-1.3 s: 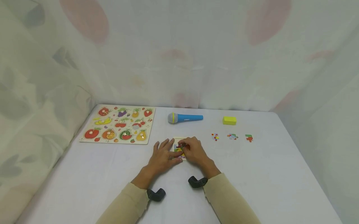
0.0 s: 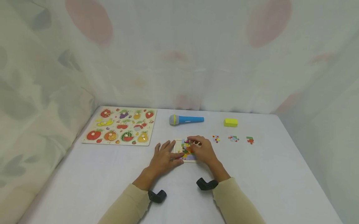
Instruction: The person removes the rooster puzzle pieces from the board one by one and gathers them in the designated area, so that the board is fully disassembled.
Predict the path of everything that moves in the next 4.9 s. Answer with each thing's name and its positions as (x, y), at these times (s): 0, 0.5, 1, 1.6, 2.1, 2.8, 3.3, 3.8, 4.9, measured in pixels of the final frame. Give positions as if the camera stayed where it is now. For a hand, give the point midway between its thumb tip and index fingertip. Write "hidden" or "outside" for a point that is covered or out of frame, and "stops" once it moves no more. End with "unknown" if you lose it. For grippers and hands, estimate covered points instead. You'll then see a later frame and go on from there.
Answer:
yellow, blue and maroon jigsaw piece: (186, 145) (199, 143) (213, 148) (222, 153) (219, 156) stops
right hand: (186, 142) (199, 141) (214, 147) (223, 153) (219, 154) (224, 149) (220, 140) (202, 135) (184, 146)

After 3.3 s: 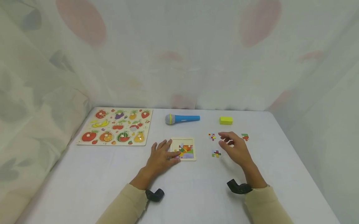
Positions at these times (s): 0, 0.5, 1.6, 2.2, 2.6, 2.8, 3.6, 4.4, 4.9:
green multicolored jigsaw piece: (182, 149) (182, 149) (182, 149) (183, 149) (182, 149) (182, 149) (182, 149) (183, 147) (190, 145)
right hand: (216, 138) (198, 133) (180, 145) (180, 145) (179, 146) (179, 145) (179, 145) (181, 141) (189, 140)

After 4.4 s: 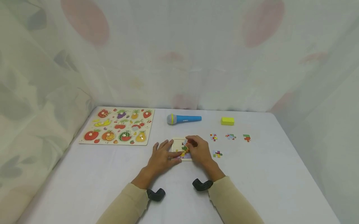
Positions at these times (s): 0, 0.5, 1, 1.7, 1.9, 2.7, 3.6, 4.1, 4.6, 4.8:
green multicolored jigsaw piece: (185, 147) (191, 145) (207, 144) (231, 146) (234, 149) (234, 154) stops
right hand: (183, 141) (191, 140) (206, 141) (230, 144) (233, 147) (234, 152) (230, 135) (218, 130) (202, 130) (198, 130)

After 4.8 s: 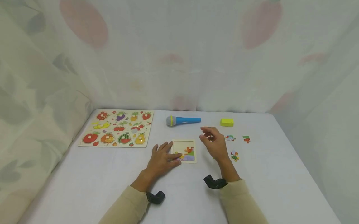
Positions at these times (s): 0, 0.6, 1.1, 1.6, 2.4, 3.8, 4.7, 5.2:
orange jigsaw piece: (189, 150) (189, 150) (189, 150) (189, 150) (189, 150) (194, 141) (228, 141) (247, 147)
right hand: (197, 132) (188, 141) (183, 148) (182, 150) (185, 149) (191, 141) (226, 142) (246, 148)

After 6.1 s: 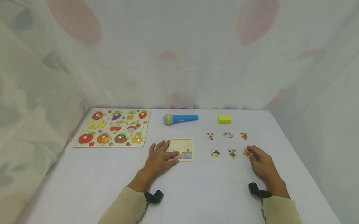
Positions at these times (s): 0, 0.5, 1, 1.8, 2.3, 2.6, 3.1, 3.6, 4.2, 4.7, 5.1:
right hand: (247, 152) (247, 152) (242, 148) (210, 141) (186, 144) (179, 146) (177, 152) (174, 151) (172, 152) stops

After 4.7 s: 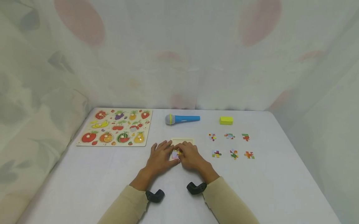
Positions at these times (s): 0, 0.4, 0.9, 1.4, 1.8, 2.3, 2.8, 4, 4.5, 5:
lilac and yellow corner jigsaw piece: (175, 155) (176, 154) (176, 153) (178, 150) (186, 151) (198, 153) (213, 162) (219, 172) stops
right hand: (173, 153) (173, 152) (172, 151) (176, 147) (184, 148) (197, 151) (211, 160) (220, 162) (208, 149) (190, 144)

